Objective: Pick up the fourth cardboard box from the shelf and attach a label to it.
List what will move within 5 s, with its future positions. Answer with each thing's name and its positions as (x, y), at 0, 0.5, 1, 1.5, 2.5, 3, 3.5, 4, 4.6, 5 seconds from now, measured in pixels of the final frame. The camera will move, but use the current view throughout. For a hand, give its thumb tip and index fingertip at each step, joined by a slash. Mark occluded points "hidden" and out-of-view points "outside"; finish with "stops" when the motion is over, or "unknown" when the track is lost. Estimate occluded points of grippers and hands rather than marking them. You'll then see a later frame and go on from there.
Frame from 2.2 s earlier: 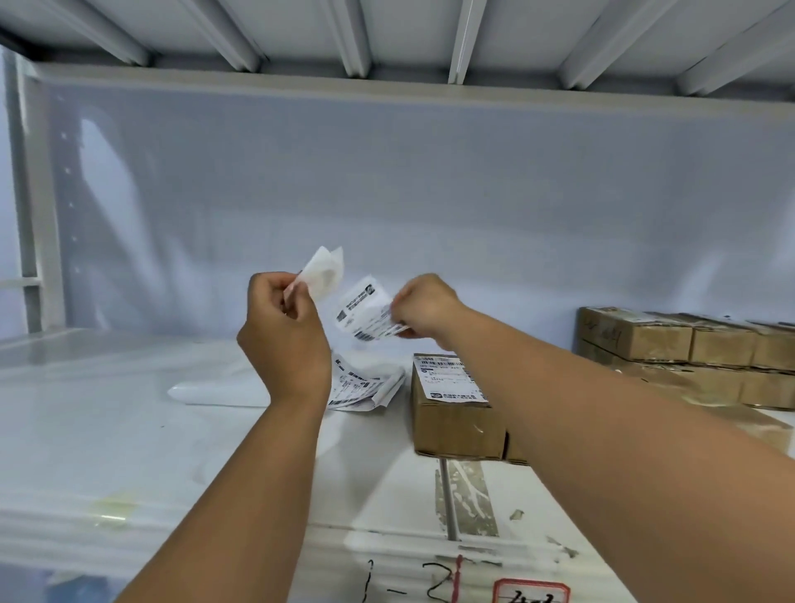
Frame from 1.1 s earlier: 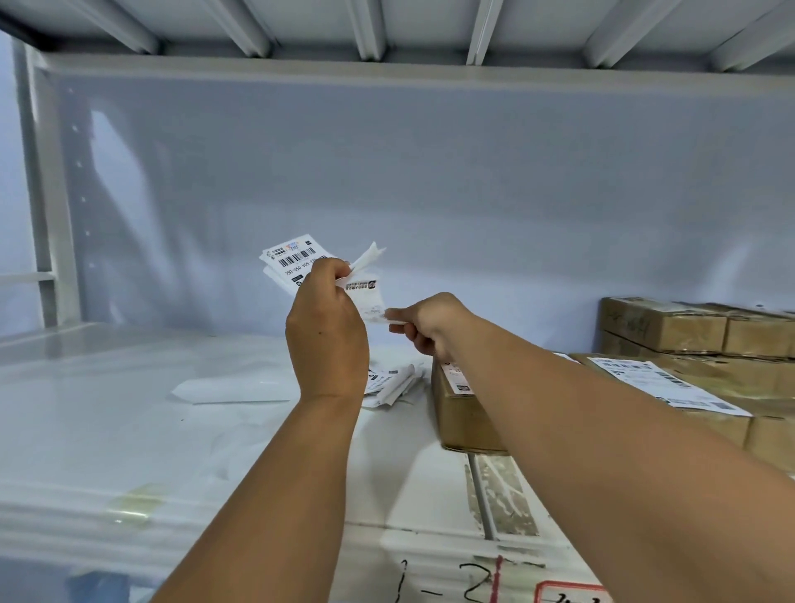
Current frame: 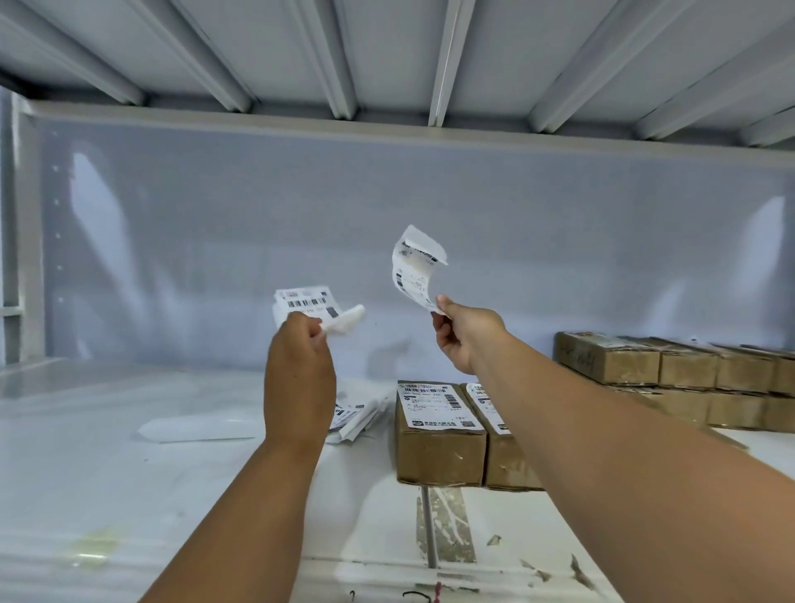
white shipping label: (416, 269) (400, 312) (382, 380) (431, 442) (656, 399) (666, 358) (453, 369) (423, 369) (533, 381) (630, 375)
bunch of shipping labels: (308, 310) (319, 320) (296, 393) (283, 398) stops
white backing paper: hidden hidden hidden hidden (522, 394) (334, 366) (163, 426) (163, 439) stops
left hand: (307, 330)/(317, 334) (334, 371)/(344, 364) (304, 462)/(319, 447) (381, 393)/(382, 390) (466, 399)/(450, 383) (296, 418)/(302, 362) (198, 485)/(190, 463) (350, 419)/(356, 423) (474, 355)/(474, 370) (555, 329)/(562, 359)
right hand: (432, 301)/(436, 310) (435, 340)/(440, 330) (430, 382)/(396, 378) (471, 412)/(440, 412) (660, 377)/(677, 386) (662, 325)/(657, 344) (441, 345)/(447, 379) (418, 383)/(443, 358) (543, 417)/(571, 393) (686, 441)/(667, 448)

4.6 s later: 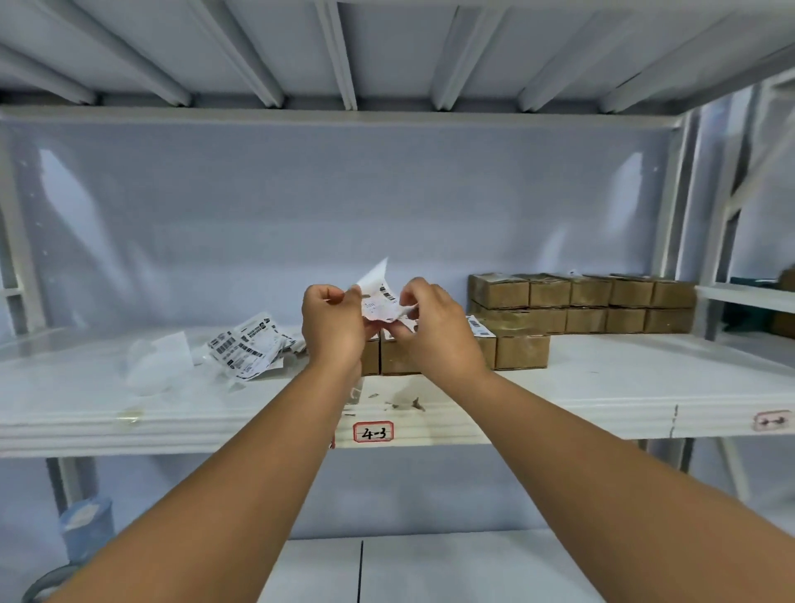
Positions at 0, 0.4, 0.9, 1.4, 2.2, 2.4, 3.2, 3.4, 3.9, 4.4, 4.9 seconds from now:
white shipping label: (380, 297) (443, 290) (515, 297) (519, 302) (510, 310) stops
left hand: (347, 285)/(343, 293) (404, 267)/(404, 284) (482, 281)/(492, 292) (512, 308)/(514, 281) (506, 320)/(498, 298) (504, 322)/(496, 296) (504, 322)/(498, 293) (504, 322)/(498, 293) (504, 323)/(498, 292) (512, 317)/(504, 301) (512, 323)/(510, 320)
right hand: (385, 317)/(402, 302) (468, 324)/(460, 329) (531, 315)/(519, 295) (534, 316)/(519, 297) (529, 325)/(514, 306) (527, 323)/(514, 306) (528, 323)/(516, 301) (528, 323)/(516, 302) (528, 325)/(514, 300) (521, 326)/(510, 306) (521, 329)/(508, 314)

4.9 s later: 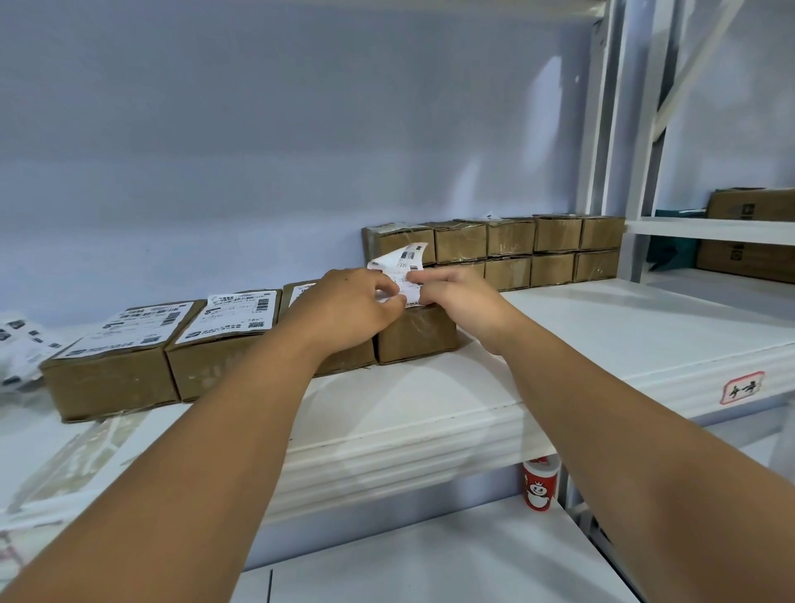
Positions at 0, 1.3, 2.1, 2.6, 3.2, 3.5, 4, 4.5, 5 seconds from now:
white shipping label: (400, 272) (407, 281) (410, 289) (415, 292) (410, 293) (405, 292) (405, 294) (393, 297) (393, 297)
cardboard box with yellow sticker: (399, 240) (399, 240) (399, 240) (399, 240) (399, 240) (399, 240) (399, 240) (399, 240) (380, 244)
left hand: (402, 289)/(403, 284) (405, 295)/(419, 290) (423, 302)/(403, 281) (429, 303)/(418, 284) (422, 306)/(412, 288) (425, 316)/(419, 287) (414, 314)/(412, 289) (379, 275)/(369, 288) (374, 285)/(367, 297)
right hand: (418, 296)/(401, 275) (428, 294)/(415, 294) (436, 301)/(409, 268) (417, 294)/(405, 268) (436, 310)/(407, 286) (425, 315)/(397, 289) (417, 292)/(403, 279) (433, 264)/(431, 268) (366, 238)/(399, 225)

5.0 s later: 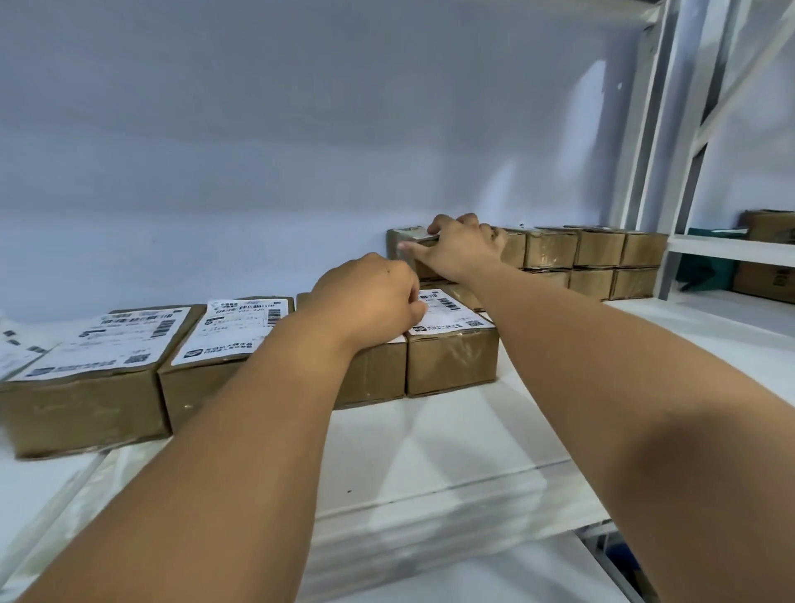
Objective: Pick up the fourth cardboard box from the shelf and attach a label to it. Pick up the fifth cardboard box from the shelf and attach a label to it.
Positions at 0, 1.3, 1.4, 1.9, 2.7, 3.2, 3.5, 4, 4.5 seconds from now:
bunch of shipping labels: (17, 346) (17, 346) (17, 346) (17, 346) (17, 346) (17, 346) (17, 346) (17, 346) (9, 360)
cardboard box with yellow sticker: (420, 250) (447, 225) (480, 233) (507, 308) (504, 323) (516, 323) stops
left hand: (421, 296)/(412, 310) (441, 267)/(416, 286) (470, 267)/(442, 285) (487, 307)/(467, 311) (492, 302)/(474, 295) (341, 273)/(349, 248) outside outside outside
right hand: (402, 241)/(434, 229) (462, 235)/(485, 206) (491, 240)/(517, 211) (507, 302)/(526, 275) (507, 296)/(504, 289) (371, 317)/(357, 303) (87, 360)/(79, 338) outside outside

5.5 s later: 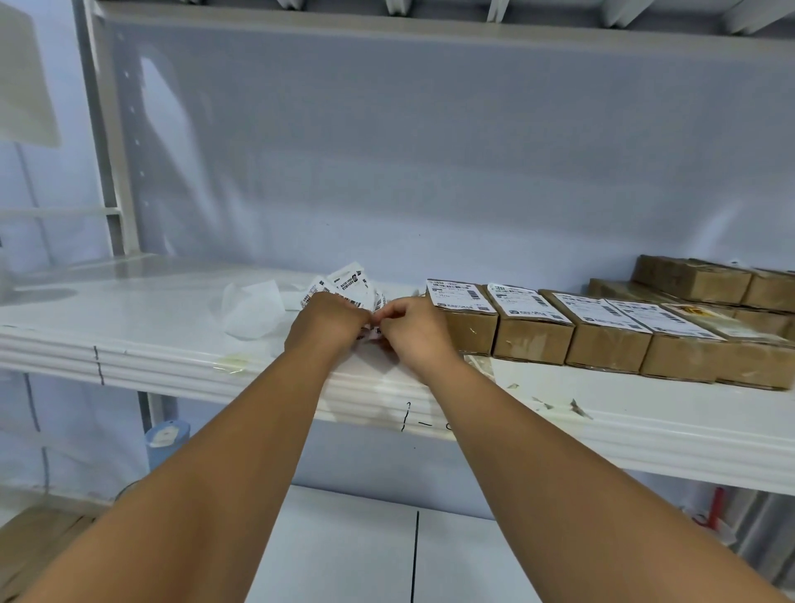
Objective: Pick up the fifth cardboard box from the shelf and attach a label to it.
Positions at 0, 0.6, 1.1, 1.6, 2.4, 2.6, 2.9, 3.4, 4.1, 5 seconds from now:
bunch of shipping labels: (344, 292) (358, 304) stops
white shipping label: hidden (311, 256) (272, 259) (204, 158) (392, 245) (423, 258) (445, 267) (410, 271) (354, 273) (194, 269)
white backing paper: hidden hidden hidden hidden hidden hidden hidden hidden (470, 277) (293, 259)
left hand: (372, 318)/(362, 329) (305, 275)/(307, 277) (277, 268)/(279, 280) (220, 193)/(218, 191) (391, 304)/(398, 301) (411, 301)/(418, 298) (443, 307)/(442, 291) (455, 295)/(452, 302) (299, 271)/(294, 275) (184, 258)/(194, 269)
right hand: (387, 326)/(365, 322) (390, 320)/(380, 311) (395, 331)/(390, 327) (399, 326)/(396, 328) (398, 278)/(391, 293) (427, 295)/(419, 293) (461, 316)/(452, 311) (450, 315)/(435, 318) (522, 305)/(504, 310) (320, 277)/(331, 267)

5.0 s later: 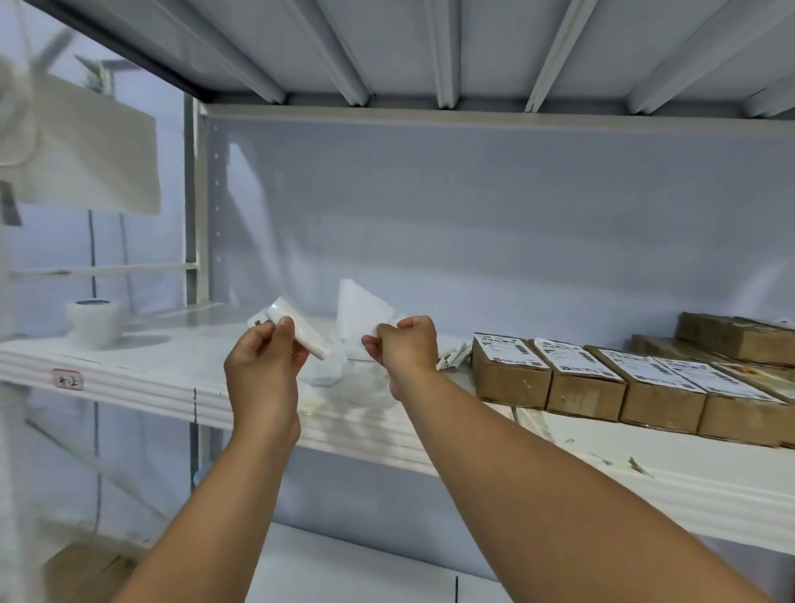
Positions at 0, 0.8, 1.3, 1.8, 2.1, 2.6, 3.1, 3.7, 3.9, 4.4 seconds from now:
white shipping label: (293, 326) (433, 330) (634, 336) (794, 378) outside outside outside outside stops
left hand: (285, 316)/(295, 327) (422, 316)/(439, 323) (606, 351)/(649, 333) (785, 414)/outside outside outside (784, 396)/(792, 373) (789, 398)/outside outside/(794, 351) (787, 404)/(784, 360)
right hand: (385, 332)/(397, 323) (449, 346)/(434, 328) (651, 334)/(649, 321) outside outside outside outside outside outside outside

